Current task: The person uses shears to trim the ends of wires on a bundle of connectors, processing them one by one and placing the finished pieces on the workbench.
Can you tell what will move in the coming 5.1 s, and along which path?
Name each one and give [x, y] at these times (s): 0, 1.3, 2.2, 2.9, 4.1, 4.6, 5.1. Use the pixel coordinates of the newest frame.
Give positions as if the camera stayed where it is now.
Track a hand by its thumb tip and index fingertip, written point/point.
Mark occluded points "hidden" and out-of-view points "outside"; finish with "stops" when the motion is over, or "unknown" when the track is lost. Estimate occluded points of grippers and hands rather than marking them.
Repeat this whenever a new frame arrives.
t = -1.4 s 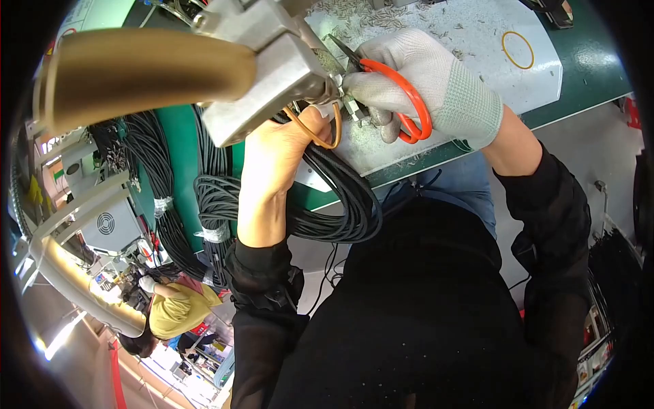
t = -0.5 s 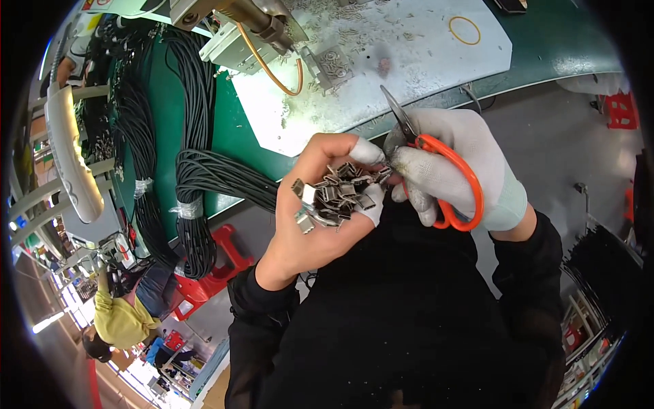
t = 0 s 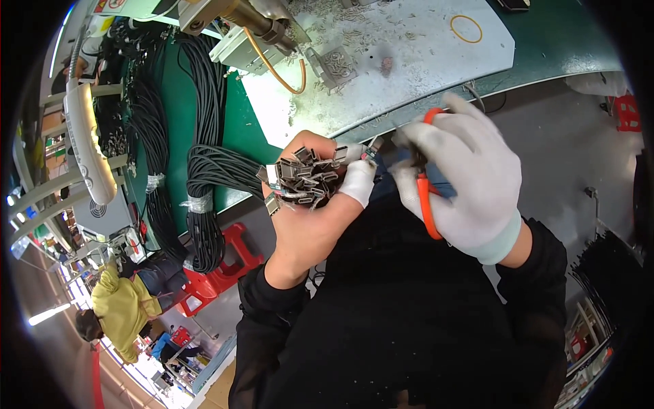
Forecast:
red-handled shears: [425, 179] [410, 109] [349, 54] [349, 53] [444, 181] [457, 217] [412, 147]
black cable bundle with metal connectors: [305, 179] [264, 132] [285, 118] [278, 103] [344, 218] [372, 257] [295, 143]
left hand: [365, 171]/[343, 159] [292, 117]/[288, 113] [300, 82]/[298, 93] [297, 82]/[306, 86] [385, 207]/[391, 187] [394, 247]/[411, 252] [354, 138]/[346, 130]
right hand: [408, 151]/[415, 128] [380, 98]/[387, 120] [318, 57]/[338, 72] [322, 57]/[341, 70] [415, 170]/[421, 198] [422, 223]/[434, 253] [399, 138]/[402, 114]

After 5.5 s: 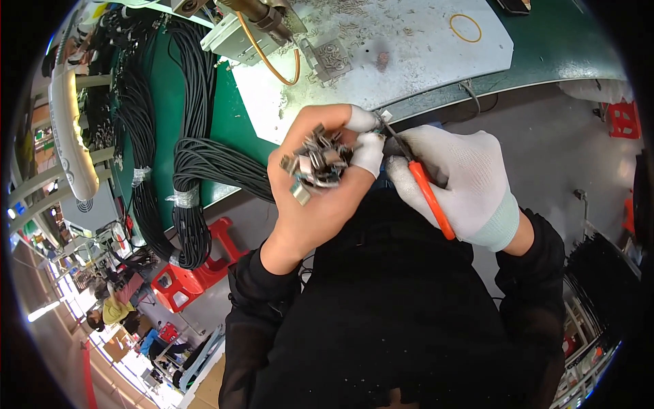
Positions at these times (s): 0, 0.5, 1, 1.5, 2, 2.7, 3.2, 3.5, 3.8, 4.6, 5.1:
red-handled shears: [417, 172] [413, 163] [384, 155] [348, 46] [346, 47] [346, 46] [447, 140] [434, 159] [426, 185] [413, 194] [404, 181]
black cable bundle with metal connectors: [317, 162] [340, 167] [298, 126] [267, 85] [265, 86] [263, 86] [312, 157] [325, 197] [312, 179] [326, 178] [312, 143]
left hand: [369, 140]/[356, 123] [373, 145]/[360, 128] [347, 125]/[338, 117] [290, 72]/[288, 69] [293, 71]/[292, 69] [294, 71]/[294, 71] [353, 153]/[355, 141] [372, 178]/[370, 161] [374, 174]/[366, 153] [380, 164]/[362, 148] [356, 152]/[350, 138]
right hand: [399, 170]/[399, 149] [407, 150]/[412, 133] [367, 148]/[375, 149] [317, 49]/[336, 61] [314, 51]/[334, 64] [318, 54]/[337, 66] [416, 123]/[432, 111] [402, 175]/[401, 164] [400, 165]/[403, 144] [397, 187]/[398, 167] [388, 180]/[386, 175]

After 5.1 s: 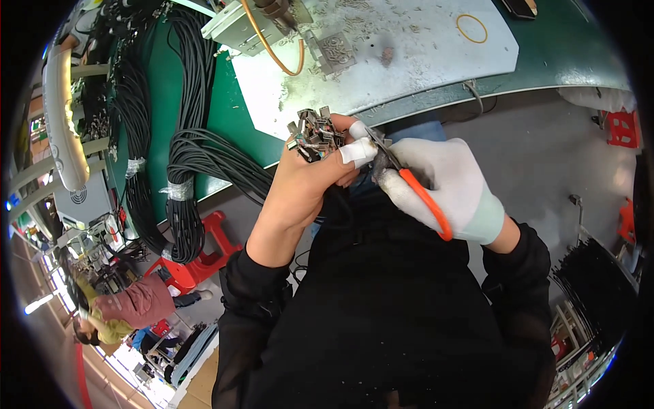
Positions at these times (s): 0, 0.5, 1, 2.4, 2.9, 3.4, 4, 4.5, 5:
red-handled shears: [409, 179] [360, 45] [351, 37] [350, 39] [351, 41] [352, 41] [468, 118] [380, 148] [420, 152]
black cable bundle with metal connectors: [315, 137] [267, 75] [266, 75] [272, 80] [278, 95] [277, 96] [262, 127] [305, 137] [352, 149]
left hand: [360, 148]/[355, 133] [297, 66]/[297, 56] [296, 64]/[294, 62] [296, 58]/[294, 52] [296, 73]/[291, 63] [302, 66]/[298, 57] [288, 114]/[300, 97] [342, 136]/[348, 102] [391, 170]/[379, 113]
right hand: [393, 178]/[390, 173] [331, 46]/[354, 64] [317, 42]/[343, 58] [320, 43]/[335, 60] [319, 44]/[340, 61] [320, 44]/[340, 63] [434, 110]/[442, 98] [363, 146]/[353, 144] [405, 143]/[415, 141]

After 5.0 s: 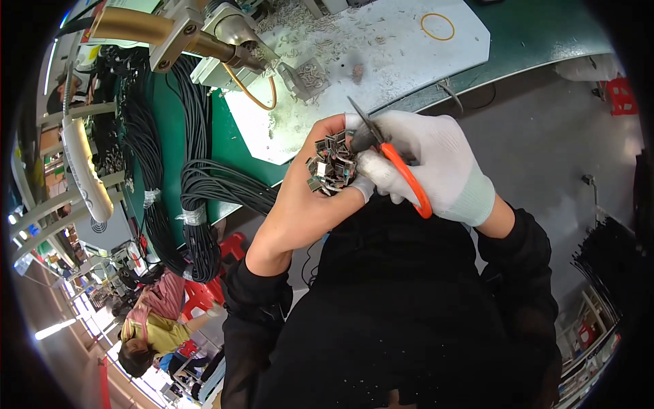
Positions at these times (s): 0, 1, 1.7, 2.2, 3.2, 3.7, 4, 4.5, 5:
red-handled shears: [393, 157] [418, 190] [390, 166] [387, 185] [361, 112] [319, 64] [320, 63] [320, 62] [363, 85]
black cable bundle with metal connectors: [332, 164] [341, 258] [273, 163] [312, 206] [240, 134] [261, 119] [272, 136] [279, 139] [234, 122]
left hand: [372, 178]/[356, 126] [366, 226]/[371, 214] [334, 164]/[324, 154] [338, 164]/[318, 147] [273, 128]/[270, 126] [279, 96]/[278, 93] [279, 100]/[278, 96] [283, 104]/[276, 93] [258, 107]/[267, 107]
right hand: [377, 151]/[389, 147] [384, 198]/[396, 216] [374, 155]/[374, 129] [362, 190]/[367, 175] [336, 116]/[351, 125] [292, 68]/[315, 83] [295, 70]/[317, 85] [293, 73]/[315, 82] [333, 76]/[348, 88]

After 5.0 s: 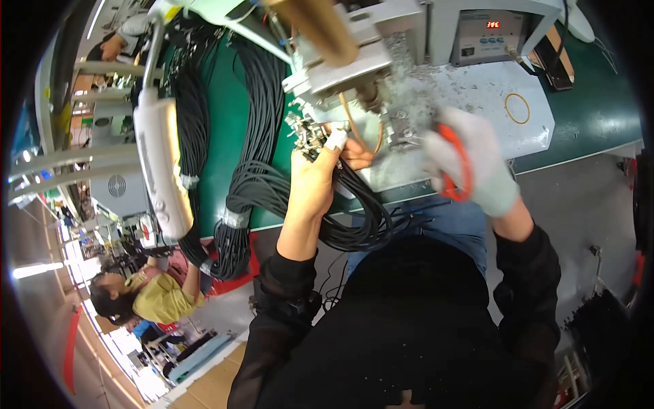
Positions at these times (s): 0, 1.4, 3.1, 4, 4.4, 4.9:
red-handled shears: [455, 153] [497, 226] [471, 232] [453, 227] [434, 127] [423, 116]
black cable bundle with metal connectors: [315, 141] [437, 224] [396, 208] [374, 187] [340, 129] [348, 137]
left hand: [345, 135]/[351, 135] [456, 228]/[459, 207] [437, 207]/[431, 194] [419, 195]/[407, 188] [368, 126]/[364, 120] [374, 128]/[371, 113]
right hand: [434, 137]/[439, 149] [475, 232]/[470, 200] [475, 228]/[476, 213] [433, 224]/[431, 216] [413, 122]/[421, 140] [396, 115]/[408, 130]

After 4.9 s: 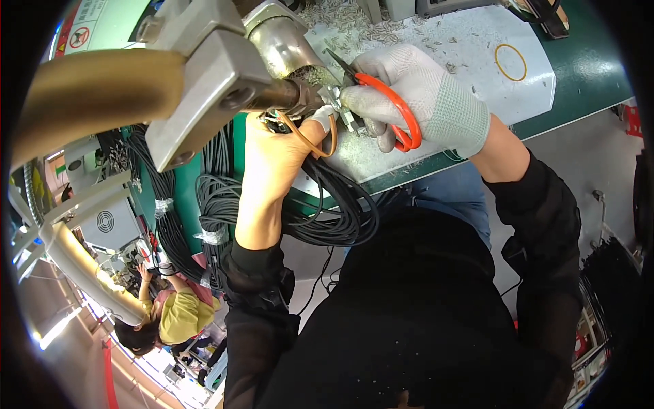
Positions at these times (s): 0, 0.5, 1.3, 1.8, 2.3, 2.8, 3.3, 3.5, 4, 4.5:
red-handled shears: [383, 94] [384, 93] [423, 225] [480, 226] [477, 246] [432, 233] [430, 237] [440, 223] [430, 244] [408, 237]
black cable bundle with metal connectors: [296, 138] [311, 160] [333, 229] [367, 251] [390, 286] [306, 236] [326, 230] [323, 232] [335, 257] [325, 225]
left hand: [325, 119]/[319, 101] [330, 121]/[319, 100] [382, 241]/[375, 195] [406, 244]/[404, 211] [405, 250]/[421, 247] [369, 230]/[353, 217] [382, 219]/[356, 215] [378, 215]/[350, 212] [382, 219]/[358, 218] [378, 216]/[359, 206]
right hand: [346, 100]/[367, 114] [347, 101]/[368, 113] [399, 230]/[399, 212] [448, 225]/[449, 236] [446, 264]/[445, 250] [406, 226]/[415, 206] [433, 214]/[432, 201] [437, 212]/[434, 200] [407, 252]/[415, 241] [403, 224]/[407, 208]

